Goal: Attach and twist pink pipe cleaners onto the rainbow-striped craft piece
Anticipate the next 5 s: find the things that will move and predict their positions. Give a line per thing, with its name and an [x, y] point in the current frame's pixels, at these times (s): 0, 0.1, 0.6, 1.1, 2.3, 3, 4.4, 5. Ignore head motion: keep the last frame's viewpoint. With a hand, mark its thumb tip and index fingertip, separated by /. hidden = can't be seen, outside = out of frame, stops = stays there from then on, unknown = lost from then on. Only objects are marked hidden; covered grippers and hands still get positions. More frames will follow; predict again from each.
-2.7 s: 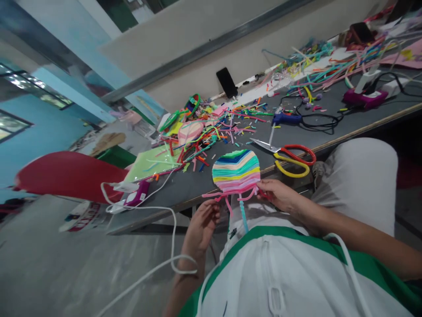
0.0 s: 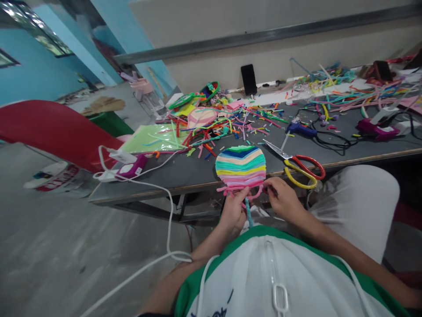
rainbow-striped pipe cleaner craft piece: [241, 168] [241, 168] [241, 172] [241, 172] [236, 172] [236, 170] [243, 169] [251, 183]
left hand: [249, 187]/[249, 192] [248, 187]/[248, 192] [257, 199]/[257, 200] [255, 199]/[257, 198] [231, 202]/[234, 197] [229, 199]/[231, 197] [227, 196]/[231, 191] [223, 189]/[222, 191]
right hand: [269, 189]/[263, 186] [270, 184]/[267, 180] [261, 191]/[261, 192] [261, 189]/[262, 189] [242, 193]/[232, 189] [226, 192]/[221, 195] unknown

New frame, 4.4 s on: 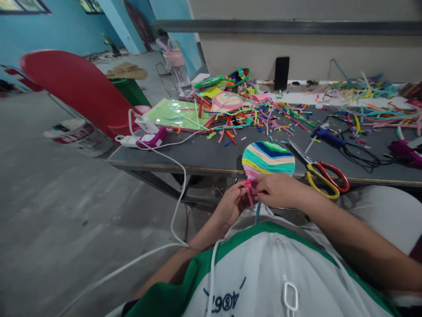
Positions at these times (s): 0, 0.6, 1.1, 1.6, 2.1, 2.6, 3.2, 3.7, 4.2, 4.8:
rainbow-striped pipe cleaner craft piece: [268, 164] [273, 179] [272, 190] [270, 182] [274, 196] [266, 203] [264, 203] [264, 203] [267, 203] [272, 204]
left hand: [248, 187]/[250, 183] [244, 178]/[242, 181] [233, 159]/[232, 160] [224, 167]/[227, 154] [250, 179]/[243, 164] [249, 175]/[254, 178] [243, 172]/[240, 166] [246, 174]/[247, 172] [249, 179]/[250, 170] [262, 185]/[267, 182]

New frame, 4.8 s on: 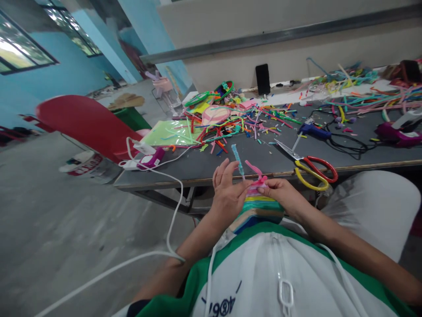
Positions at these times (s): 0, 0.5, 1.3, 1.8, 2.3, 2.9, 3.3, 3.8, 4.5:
left hand: [248, 186]/[253, 184] [249, 186]/[255, 182] [247, 184]/[252, 178] [231, 181]/[226, 178] [236, 183]/[236, 186] [237, 184]/[238, 186] [240, 185]/[239, 186] [238, 185]/[238, 185] [228, 186]/[232, 186]
right hand: [259, 189]/[255, 190] [261, 185]/[259, 181] [260, 182]/[262, 180] [264, 181]/[266, 180] [264, 181]/[268, 183] [265, 180]/[266, 180] [264, 179]/[265, 181] [265, 179]/[269, 184] [264, 180]/[270, 184]

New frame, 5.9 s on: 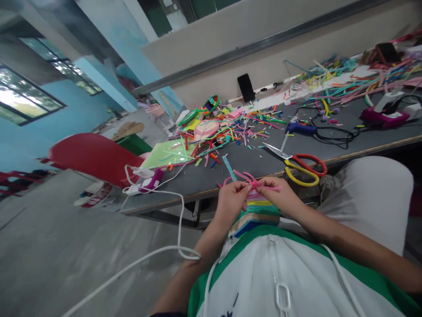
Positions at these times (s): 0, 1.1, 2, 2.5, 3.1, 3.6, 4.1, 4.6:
left hand: [252, 185]/[253, 190] [252, 187]/[255, 189] [250, 188]/[254, 192] [251, 190]/[256, 196] [250, 187]/[251, 199] [244, 189]/[250, 181] [240, 189]/[245, 186] [243, 186]/[246, 185]

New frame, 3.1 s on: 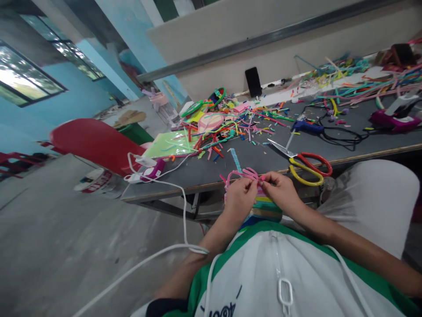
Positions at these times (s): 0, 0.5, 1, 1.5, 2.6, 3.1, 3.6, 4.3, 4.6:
rainbow-striped pipe cleaner craft piece: [262, 203] [261, 201] [259, 202] [259, 203] [248, 207] [243, 209] [252, 203] [255, 206] [255, 206]
left hand: [255, 182]/[255, 194] [249, 183]/[255, 176] [245, 184]/[250, 181] [248, 181]/[251, 180] [249, 175]/[248, 180] unknown
right hand: [261, 182]/[260, 182] [261, 180]/[261, 182] [260, 181]/[261, 182] [261, 181]/[260, 182] [266, 173]/[267, 174] [257, 177]/[258, 177] [261, 173]/[264, 176] [262, 181]/[262, 181] [259, 180]/[263, 179]

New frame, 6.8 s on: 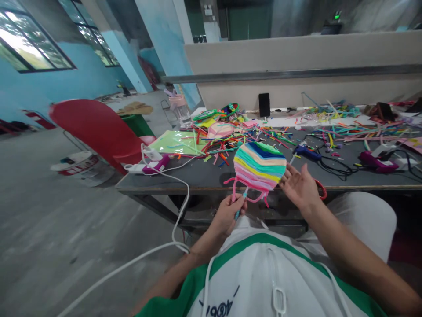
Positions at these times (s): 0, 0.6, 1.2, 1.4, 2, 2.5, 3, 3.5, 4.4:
rainbow-striped pipe cleaner craft piece: [260, 166] [261, 178] [259, 180] [259, 179] stops
left hand: [246, 198]/[245, 202] [257, 210]/[258, 213] [251, 199]/[248, 203] [251, 198]/[247, 202] [248, 196]/[245, 198] [248, 196]/[246, 198] [251, 199]/[246, 200] [242, 194]/[245, 198] [246, 196]/[243, 199]
right hand: [304, 162]/[284, 163] [274, 192]/[271, 193] [275, 194]/[271, 197] [275, 193]/[271, 198] [273, 199]/[272, 196] [272, 198]/[271, 203] [270, 198]/[269, 200] [269, 198]/[268, 201] [274, 198]/[273, 202]

